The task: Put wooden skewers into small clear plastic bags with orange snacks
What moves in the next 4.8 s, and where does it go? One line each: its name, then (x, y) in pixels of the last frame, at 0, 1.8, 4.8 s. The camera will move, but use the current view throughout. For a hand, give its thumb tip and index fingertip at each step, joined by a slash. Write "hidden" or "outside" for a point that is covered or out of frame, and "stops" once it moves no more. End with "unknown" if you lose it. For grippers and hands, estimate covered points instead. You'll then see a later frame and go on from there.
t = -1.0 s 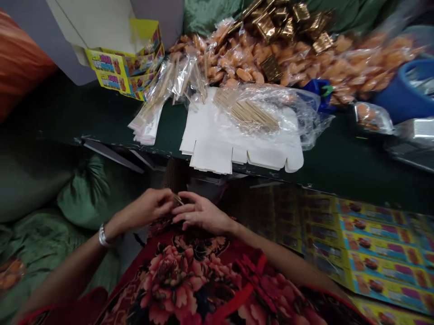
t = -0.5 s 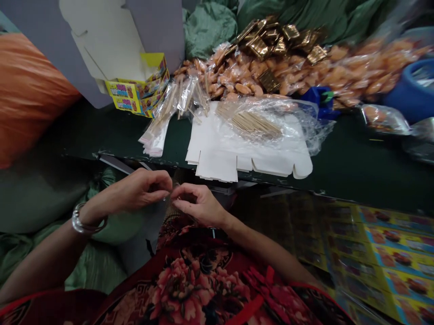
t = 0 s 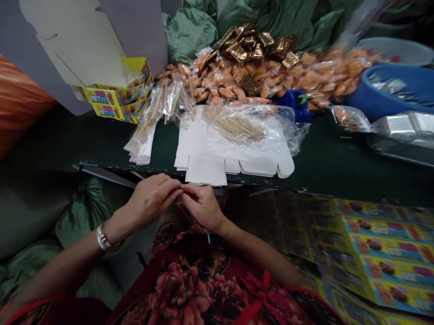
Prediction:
clear bag of wooden skewers: (182, 208) (192, 198) hidden
left hand: (178, 190)/(179, 189) (152, 217)/(151, 225) (212, 181)/(222, 170)
right hand: (181, 194)/(172, 193) (193, 184)/(188, 183) (236, 118)/(229, 123)

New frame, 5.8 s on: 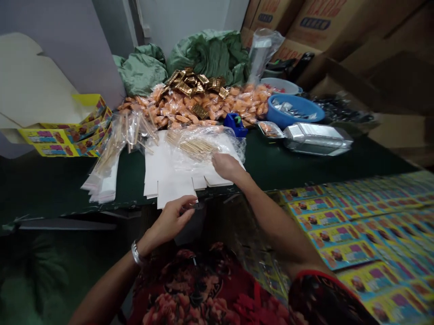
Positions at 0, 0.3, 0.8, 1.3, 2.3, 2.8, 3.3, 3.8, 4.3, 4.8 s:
small bunch of wooden skewers: hidden (203, 196) (161, 213) (138, 209) (126, 193) (119, 189) (118, 175) (126, 178) (126, 173) (120, 173)
small clear plastic bag: hidden hidden hidden (104, 181) (102, 185) (102, 188) (113, 180) (117, 173) (119, 175) (120, 180)
left hand: (194, 211)/(199, 200) (199, 198)/(198, 186) (151, 194)/(151, 189) (96, 184)/(95, 187) (106, 193)/(100, 190) (107, 194)/(106, 189) (109, 188)/(108, 193) (128, 179)/(124, 184) (134, 181)/(127, 183) (130, 199)/(128, 196)

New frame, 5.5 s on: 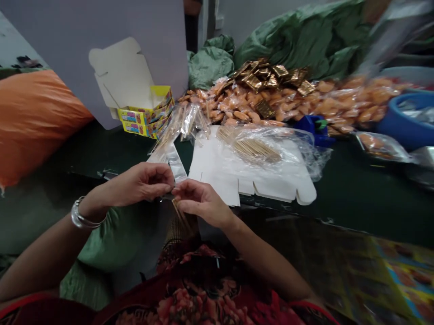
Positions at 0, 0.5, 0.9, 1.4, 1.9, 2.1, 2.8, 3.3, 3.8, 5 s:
small bunch of wooden skewers: (180, 214) (198, 204) (197, 210) (202, 206) (201, 204) (203, 211) (206, 203) (216, 209) (224, 229) (187, 114)
small clear plastic bag: (178, 208) (197, 200) (197, 210) (201, 204) (202, 203) (203, 210) (206, 203) (216, 209) (223, 222) (187, 114)
left hand: (173, 186)/(168, 188) (193, 180)/(189, 183) (197, 195)/(198, 196) (176, 173)/(177, 174) (178, 210)/(184, 206) (208, 196)/(210, 191) (202, 203)/(200, 198) (200, 219)/(201, 208) (214, 193)/(212, 195) (193, 116)/(192, 113)
right hand: (177, 208)/(176, 196) (197, 193)/(193, 195) (200, 199)/(189, 197) (209, 200)/(201, 203) (207, 196)/(201, 198) (207, 201)/(199, 199) (213, 196)/(206, 201) (218, 194)/(213, 195) (227, 194)/(222, 192) (254, 151)/(255, 153)

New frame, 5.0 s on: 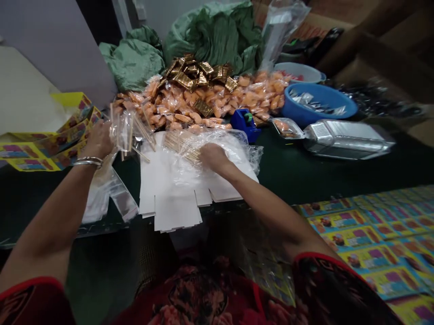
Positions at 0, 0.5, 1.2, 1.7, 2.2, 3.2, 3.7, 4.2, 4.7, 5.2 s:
small bunch of wooden skewers: hidden hidden hidden (206, 222) (175, 237) (136, 215) (128, 219) (131, 224) (122, 232) (133, 227)
small clear plastic bag: hidden hidden hidden hidden (112, 210) (107, 207) (108, 217) (109, 227) (99, 232) (103, 226)
left hand: (121, 130)/(119, 127) (148, 205)/(152, 180) (211, 240)/(211, 213) (204, 224)/(201, 203) (169, 224)/(156, 196) (110, 228)/(115, 224) (111, 227)/(107, 235) (110, 228)/(105, 233) (95, 233)/(102, 232) (113, 227)/(107, 234)
right hand: (200, 155)/(202, 156) (195, 148)/(193, 148) (219, 164)/(216, 168) (227, 240)/(231, 255) (191, 263)/(194, 275) (152, 225)/(141, 212) (144, 223)/(132, 220) (142, 228)/(129, 224) (140, 234)/(126, 232) (149, 231)/(133, 228)

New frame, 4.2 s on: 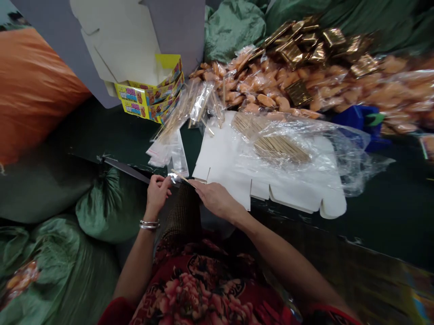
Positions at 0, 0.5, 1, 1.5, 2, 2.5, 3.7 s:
small bunch of wooden skewers: (189, 181) (182, 183) (191, 184) (177, 183) (181, 178) (189, 162) (186, 185)
small clear plastic bag: (174, 175) (169, 175) (171, 172) (165, 174) (169, 169) (185, 153) (171, 173)
left hand: (171, 177)/(165, 179) (163, 175)/(164, 177) (173, 178)/(167, 180) (163, 175)/(163, 176) (173, 178)/(171, 171) (181, 179)/(179, 176) (177, 179)/(174, 171)
right hand: (197, 189)/(186, 181) (196, 192)/(184, 186) (204, 193)/(190, 185) (194, 193)/(180, 186) (197, 188)/(186, 182) (194, 167)/(190, 162) (200, 194)/(192, 194)

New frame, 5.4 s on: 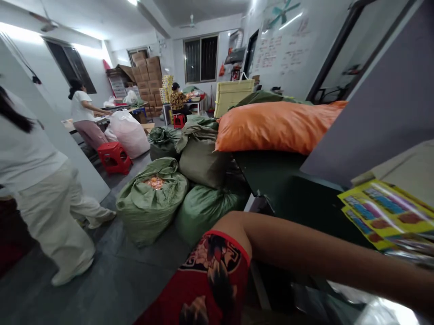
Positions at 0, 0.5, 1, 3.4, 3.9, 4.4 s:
small clear plastic bag: hidden hidden hidden hidden (202, 258) outside

